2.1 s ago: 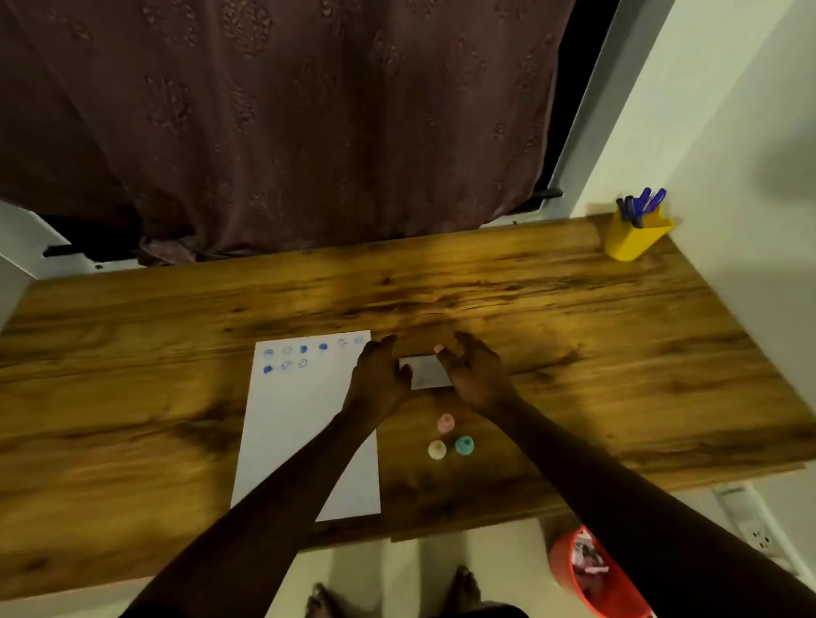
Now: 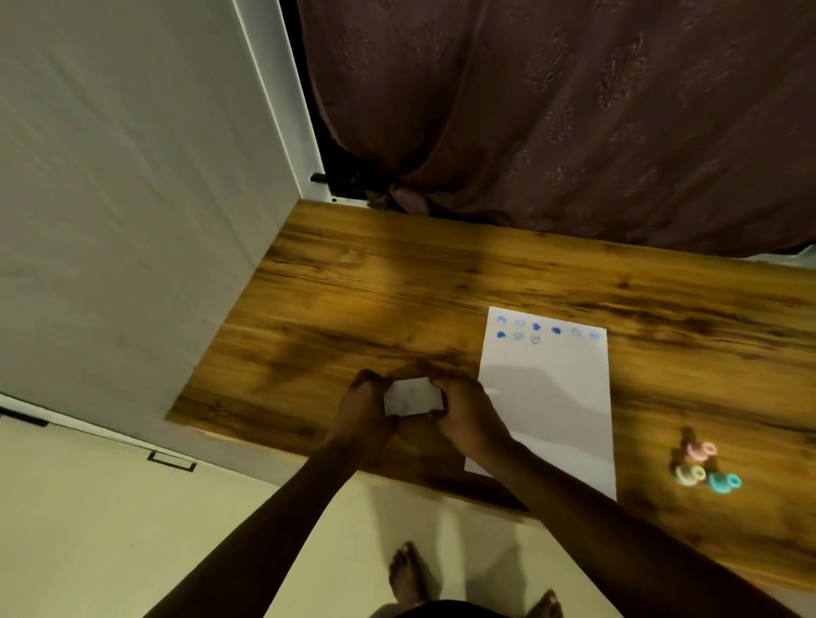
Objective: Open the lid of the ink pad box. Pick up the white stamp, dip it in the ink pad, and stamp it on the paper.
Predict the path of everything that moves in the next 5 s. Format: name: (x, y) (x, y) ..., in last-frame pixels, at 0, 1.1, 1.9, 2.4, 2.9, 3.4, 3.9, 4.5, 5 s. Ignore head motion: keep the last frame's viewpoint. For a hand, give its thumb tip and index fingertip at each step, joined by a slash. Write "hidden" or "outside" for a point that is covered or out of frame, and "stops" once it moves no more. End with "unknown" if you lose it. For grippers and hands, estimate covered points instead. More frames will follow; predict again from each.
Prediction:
white stamp: (689, 475) (689, 475) (689, 475) (689, 475) (689, 475) (689, 475) (689, 475) (690, 464) (681, 424)
left hand: (395, 416)/(392, 391) (394, 403)/(397, 380) (381, 379)/(382, 362) (386, 400)/(384, 367) (383, 388)/(380, 370) (481, 377)/(483, 366) (627, 435)/(630, 421) (672, 464)/(671, 435) (681, 434)/(691, 411)
right hand: (425, 403)/(431, 370) (434, 403)/(431, 379) (440, 369)/(439, 369) (434, 371)/(435, 370) (436, 369)/(437, 368) (543, 374)/(541, 363) (709, 468)/(714, 472) (708, 471)/(699, 462) (707, 404)/(694, 445)

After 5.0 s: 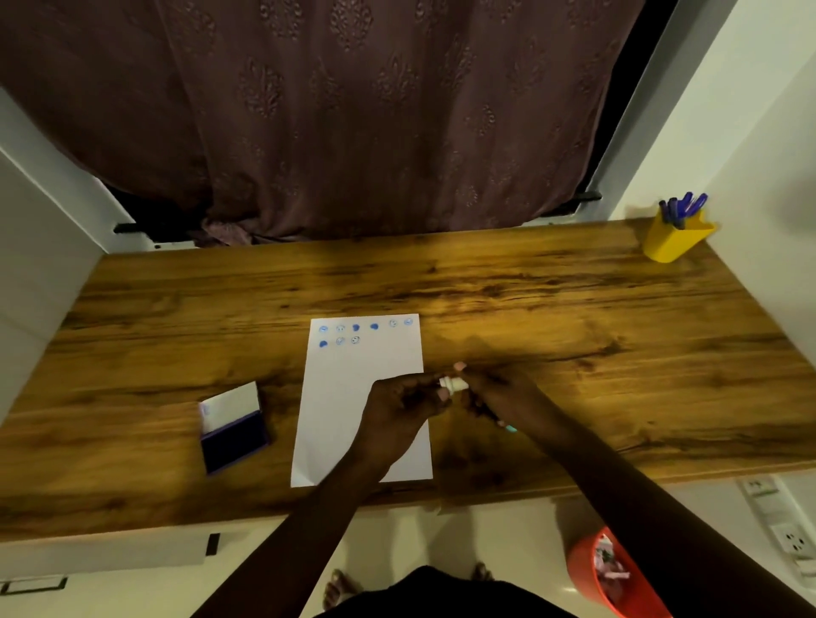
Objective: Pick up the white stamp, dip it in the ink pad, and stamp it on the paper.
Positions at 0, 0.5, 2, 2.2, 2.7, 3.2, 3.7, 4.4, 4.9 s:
white stamp: (453, 384) (374, 386) hidden (239, 428) (377, 332) (372, 333) (368, 334) (384, 372) (400, 382)
left hand: (443, 393)/(446, 371) (338, 400)/(335, 384) (184, 414)/(188, 405) (194, 407)/(197, 398) (276, 400)/(277, 391) (292, 390)/(295, 385) (291, 377)/(294, 369) (358, 373)/(359, 348) (385, 386)/(393, 361)
right hand: (458, 361)/(460, 399) (374, 387)/(380, 387) (242, 443)/(244, 431) (233, 429)/(241, 422) (373, 331)/(379, 329) (367, 336)/(373, 325) (366, 341)/(372, 325) (380, 376)/(376, 364) (402, 382)/(398, 385)

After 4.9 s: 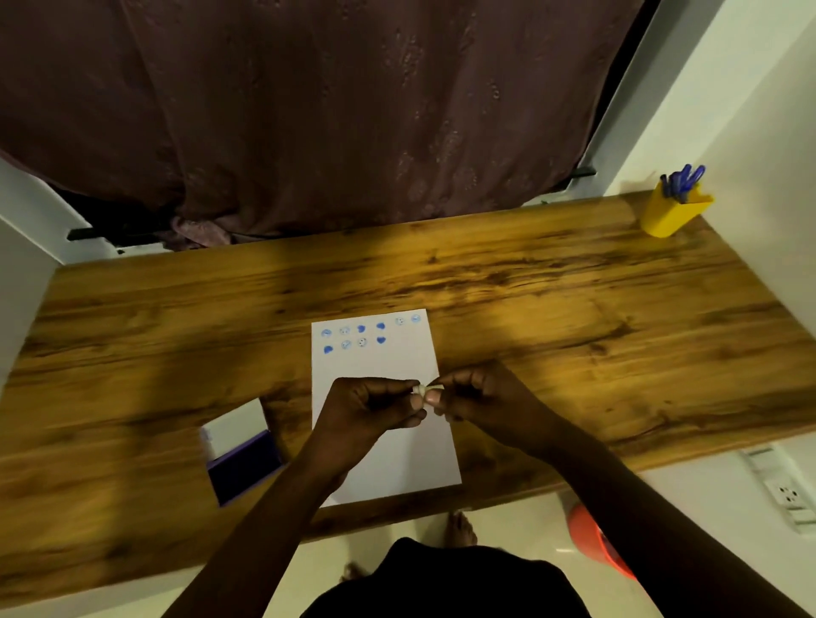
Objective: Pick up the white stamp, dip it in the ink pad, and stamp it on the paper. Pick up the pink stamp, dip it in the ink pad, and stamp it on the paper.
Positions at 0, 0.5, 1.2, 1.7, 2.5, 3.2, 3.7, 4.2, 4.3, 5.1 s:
white stamp: (428, 391) (503, 361) (551, 343) stops
pink stamp: (514, 394) (514, 394) (514, 394) (514, 394) (427, 386) (295, 422) (232, 474) (256, 446) (260, 440) (298, 394)
left hand: (415, 398)/(422, 372) (457, 395)/(457, 373) (454, 395)/(458, 381) (454, 395)/(457, 382) (421, 399)/(418, 367) (217, 456)/(225, 443) (126, 527)/(133, 511) (134, 519)/(140, 504) (136, 514)/(143, 497) (216, 470)/(222, 454)
right hand: (432, 392)/(427, 395) (505, 365)/(510, 361) (549, 341)/(559, 340) (513, 387)/(523, 368) (428, 387)/(426, 387) (277, 432)/(288, 425) (211, 481)/(221, 463) (217, 493)/(220, 475) (219, 492)/(216, 476) (279, 398)/(298, 400)

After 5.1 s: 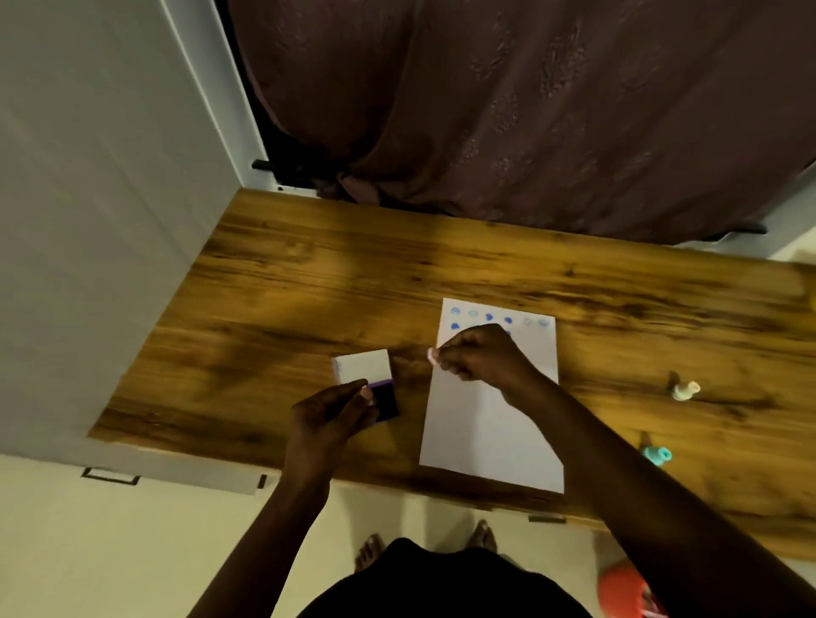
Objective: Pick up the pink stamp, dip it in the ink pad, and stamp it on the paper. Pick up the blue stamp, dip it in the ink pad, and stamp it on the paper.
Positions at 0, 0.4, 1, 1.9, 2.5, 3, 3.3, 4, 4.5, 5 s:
pink stamp: (435, 357) (542, 332) (528, 331) (527, 330) (561, 368) (590, 393) (605, 409) (720, 401) (708, 395) (709, 396)
left hand: (365, 398)/(369, 386) (444, 396)/(444, 385) (451, 380)/(453, 370) (458, 365)/(458, 354) (531, 369)/(538, 346) (586, 384)/(597, 363) (614, 400)/(618, 391) (620, 395)/(639, 393) (620, 394)/(632, 390) (614, 402)/(627, 398)
right hand: (429, 353)/(441, 362) (544, 330)/(547, 336) (529, 326)/(536, 329) (521, 331)/(535, 325) (566, 371)/(560, 358) (596, 399)/(589, 385) (625, 402)/(611, 411) (736, 397)/(730, 403) (719, 389)/(727, 380) (652, 451)/(671, 442)

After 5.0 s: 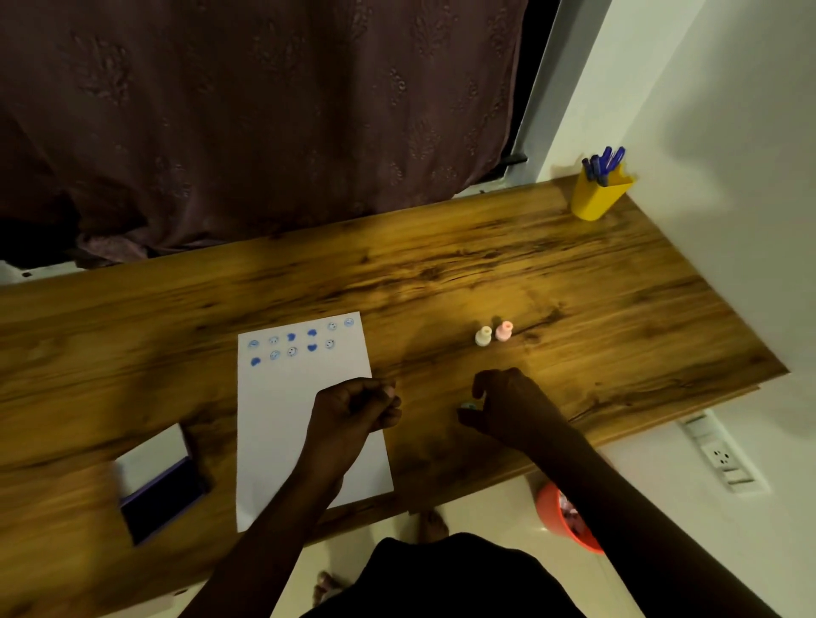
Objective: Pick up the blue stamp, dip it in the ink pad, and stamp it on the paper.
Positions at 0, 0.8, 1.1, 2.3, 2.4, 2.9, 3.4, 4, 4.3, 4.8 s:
blue stamp: (468, 408) (347, 413) (298, 434) (118, 526) (122, 526) (133, 523) (116, 508) (291, 373) (348, 339) (344, 334)
left hand: (390, 391)/(395, 384) (341, 421)/(337, 387) (297, 434)/(291, 402) outside/(7, 579) outside/(8, 577) (19, 566)/(32, 551) (40, 540)/(56, 522) (205, 452)/(209, 443) (243, 435)/(246, 421) (255, 423)/(254, 408)
right hand: (458, 410)/(476, 392) (353, 396)/(357, 402) (312, 422)/(309, 417) (128, 529)/(128, 504) (132, 527)/(133, 501) (147, 528)/(144, 491) (124, 512)/(139, 491) (295, 372)/(307, 373) (343, 338)/(357, 338) (339, 337)/(352, 323)

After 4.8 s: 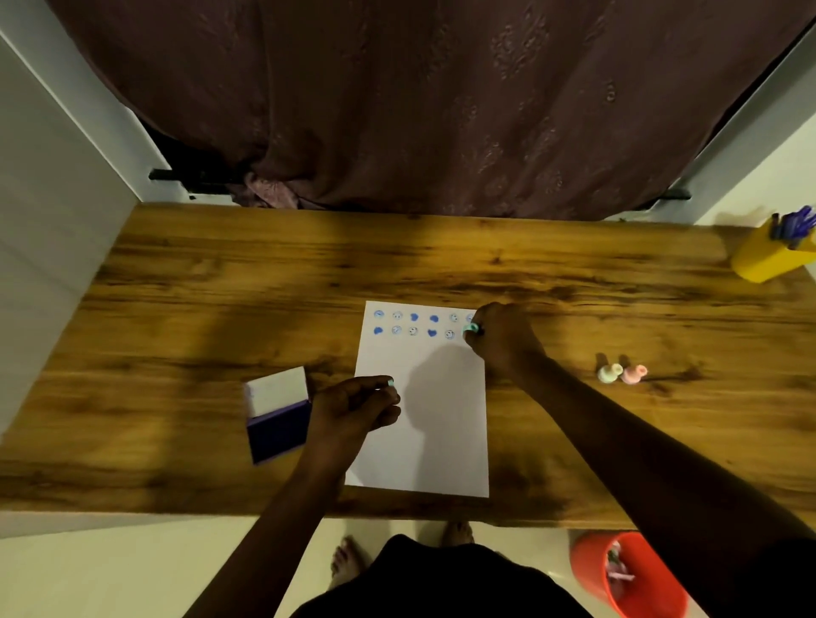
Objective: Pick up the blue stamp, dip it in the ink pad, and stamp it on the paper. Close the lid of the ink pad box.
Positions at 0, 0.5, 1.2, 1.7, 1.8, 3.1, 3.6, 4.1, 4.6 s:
blue stamp: (472, 330) (470, 330) (478, 306) (479, 392) (478, 398) (637, 397) (627, 391) stops
left hand: (389, 391)/(391, 378) (394, 382)/(394, 367) (392, 384)/(392, 369) (447, 395)/(450, 372) (453, 401)/(457, 376) (525, 424)/(534, 407) (520, 419)/(526, 403) (461, 402)/(466, 387) (317, 409)/(319, 401)
right hand: (465, 331)/(478, 321) (461, 334)/(476, 320) (475, 299)/(485, 309) (480, 399)/(477, 389) (480, 406)/(478, 394) (640, 399)/(644, 405) (630, 392)/(631, 391) (583, 374)/(588, 368) (396, 363)/(397, 359)

